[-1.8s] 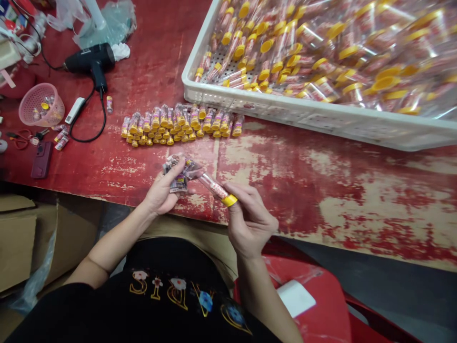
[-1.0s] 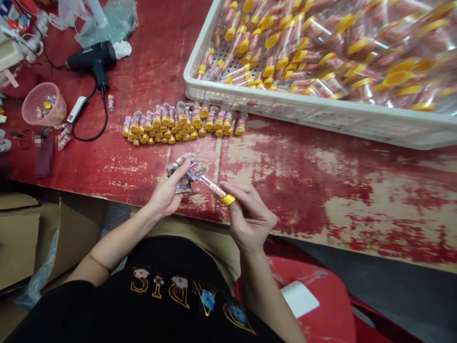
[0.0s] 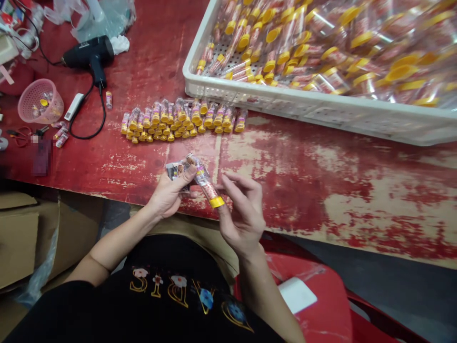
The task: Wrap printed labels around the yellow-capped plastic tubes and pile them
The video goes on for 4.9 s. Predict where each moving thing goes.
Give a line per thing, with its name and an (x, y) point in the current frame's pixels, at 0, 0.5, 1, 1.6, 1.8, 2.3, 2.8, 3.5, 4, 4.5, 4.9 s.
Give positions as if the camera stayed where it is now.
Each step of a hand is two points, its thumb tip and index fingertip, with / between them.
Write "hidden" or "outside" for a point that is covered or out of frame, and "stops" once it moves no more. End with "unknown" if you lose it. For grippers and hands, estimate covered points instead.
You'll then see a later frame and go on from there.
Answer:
bunch of printed labels: (178, 174) (183, 179) (174, 173) (159, 167) (164, 162) (209, 157) (188, 164) (202, 172) (194, 170) (199, 180) (198, 174)
yellow-capped clear tube: (208, 188) (208, 181) (194, 174) hidden hidden hidden hidden hidden hidden hidden hidden
yellow-capped clear tube: hidden hidden hidden hidden hidden (248, 162) (260, 176) (253, 191) (227, 193) (224, 183) (222, 176)
left hand: (201, 167)/(195, 168) (214, 183)/(202, 177) (199, 172)/(190, 172) (168, 162)/(167, 156) (176, 155)/(173, 149) (232, 148)/(218, 152) (208, 147)/(198, 159) (222, 157)/(213, 168) (225, 172)/(219, 166) (227, 180)/(223, 183) (224, 173)/(220, 177)
right hand: (219, 202)/(225, 181) (216, 192)/(220, 184) (205, 183)/(205, 176) (236, 72)/(231, 68) (234, 44)/(239, 39) (230, 157)/(229, 158) (246, 186)/(262, 163) (251, 199)/(271, 182) (243, 210)/(253, 189) (238, 194)/(243, 182) (236, 186)/(238, 176)

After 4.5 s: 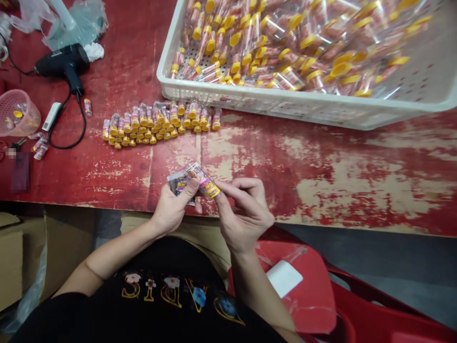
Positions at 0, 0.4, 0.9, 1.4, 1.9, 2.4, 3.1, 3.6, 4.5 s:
bunch of printed labels: (179, 182) (178, 176) (150, 174) (151, 170) (153, 169) (148, 177) (160, 183) (161, 186) (163, 194)
yellow-capped clear tube: (204, 182) (202, 176) (214, 111) hidden hidden hidden (177, 134) (180, 153) (194, 170)
yellow-capped clear tube: hidden hidden hidden (226, 59) (166, 163) (160, 171) (196, 158) (199, 163) (210, 179)
left hand: (203, 180)/(201, 183) (200, 173)/(199, 177) (159, 161)/(160, 160) (160, 157)/(160, 161) (158, 157)/(159, 158) (154, 167)/(154, 168) (169, 173)/(171, 175) unknown
right hand: (217, 192)/(218, 180) (214, 184)/(214, 174) (212, 87)/(209, 85) (219, 64)/(218, 77) (178, 110)/(182, 104) (188, 97)/(187, 99) (183, 150)/(188, 152) (182, 155)/(189, 164) (191, 179)/(197, 186)

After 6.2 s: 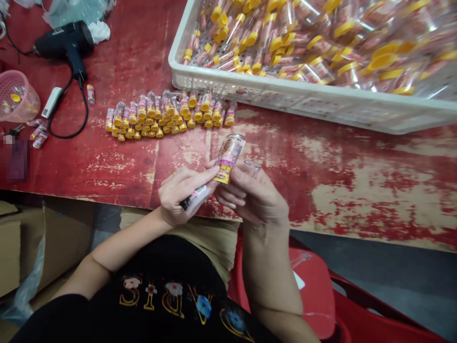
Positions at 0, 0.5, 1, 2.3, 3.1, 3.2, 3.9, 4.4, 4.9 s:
bunch of printed labels: (194, 198) (187, 182) (174, 171) (171, 169) (175, 176) (180, 181) (169, 178) stops
yellow-capped clear tube: (228, 159) (236, 143) (241, 120) stops
yellow-capped clear tube: (251, 170) (250, 156) (250, 147) (212, 186) (214, 194) (215, 194) (198, 187) (207, 188) (198, 184)
left hand: (212, 188)/(222, 170) (212, 182)/(209, 160) (187, 158)/(188, 159) (200, 170)/(192, 167) (195, 180)/(197, 184) (196, 189)/(194, 188) (182, 163)/(179, 164) (180, 159)/(179, 163) (193, 177)/(185, 171)
right hand: (232, 172)/(220, 176) (235, 149)/(232, 157) (220, 139)/(224, 138) (214, 201)/(216, 171) (231, 189)/(215, 185) (234, 186)/(218, 183) (213, 192)/(208, 181) (220, 194)/(217, 183) (208, 199)/(212, 180)

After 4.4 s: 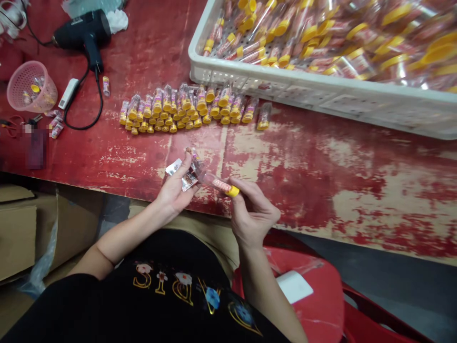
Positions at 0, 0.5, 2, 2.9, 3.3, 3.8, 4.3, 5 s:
bunch of printed labels: (181, 173) (184, 175) (115, 177) (165, 159) (183, 151) (178, 159) (180, 158) (180, 165)
yellow-capped clear tube: (221, 185) (213, 180) (119, 136) stops
yellow-capped clear tube: hidden hidden hidden hidden (227, 147) (245, 154) (220, 156) (258, 174)
left hand: (195, 154)/(193, 158) (208, 172)/(199, 166) (122, 168)/(120, 167) (180, 144)/(173, 150) (199, 138)/(191, 145) (192, 148)/(187, 153) (210, 159)/(205, 161) (200, 150)/(191, 158)
right hand: (234, 191)/(233, 180) (221, 196)/(228, 176) (124, 165)/(127, 160) unknown

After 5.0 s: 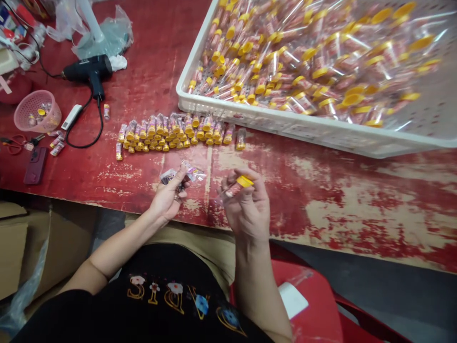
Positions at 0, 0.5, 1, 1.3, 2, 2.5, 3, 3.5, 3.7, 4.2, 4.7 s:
bunch of printed labels: (174, 180) (172, 181) (177, 183) (174, 181) (136, 185) (112, 186) (113, 186) (115, 186) (114, 186) (139, 175) (150, 165)
yellow-capped clear tube: (237, 187) (211, 189) (229, 185) (201, 193) (150, 181) (125, 181) (124, 181) (128, 160) (124, 156) stops
left hand: (190, 168)/(183, 173) (189, 171)/(181, 178) (191, 173)/(185, 181) (197, 181)/(190, 179) (147, 181)/(150, 175) (121, 179)/(127, 181) (120, 179)/(126, 179) (115, 177)/(119, 173) (115, 177)/(118, 173) (144, 166)/(141, 167) (157, 153)/(155, 159)
right hand: (243, 184)/(235, 173) (207, 181)/(203, 188) (230, 190)/(243, 178) (210, 207)/(215, 187) (161, 189)/(156, 183) (136, 187)/(128, 180) (135, 187)/(126, 179) (132, 166)/(131, 162) (130, 169)/(128, 161) (163, 159)/(163, 163) (226, 92)/(221, 101)

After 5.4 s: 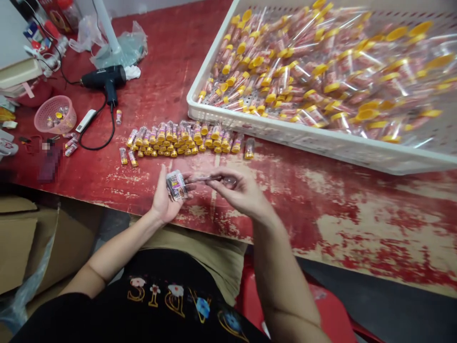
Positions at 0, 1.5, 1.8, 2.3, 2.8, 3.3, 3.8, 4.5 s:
bunch of printed labels: (176, 186) (175, 187) (177, 190) (183, 196) (171, 189) (168, 196) (204, 237) (197, 234)
yellow-capped clear tube: (216, 179) (207, 188) (214, 200) (204, 193) (213, 208) (222, 223) (232, 241) (226, 221)
left hand: (167, 161)/(188, 174) (192, 177)/(183, 182) (188, 171)/(184, 179) (193, 174)/(192, 186) (180, 177)/(177, 181) (181, 186)/(175, 188) (228, 252)/(227, 236) (212, 233)/(212, 214)
right hand: (203, 182)/(203, 179) (190, 187)/(194, 184) (202, 198)/(208, 179) (205, 198)/(207, 187) (208, 250)/(205, 243) (206, 231)/(203, 230) (235, 243)/(230, 235) (227, 217)/(200, 210)

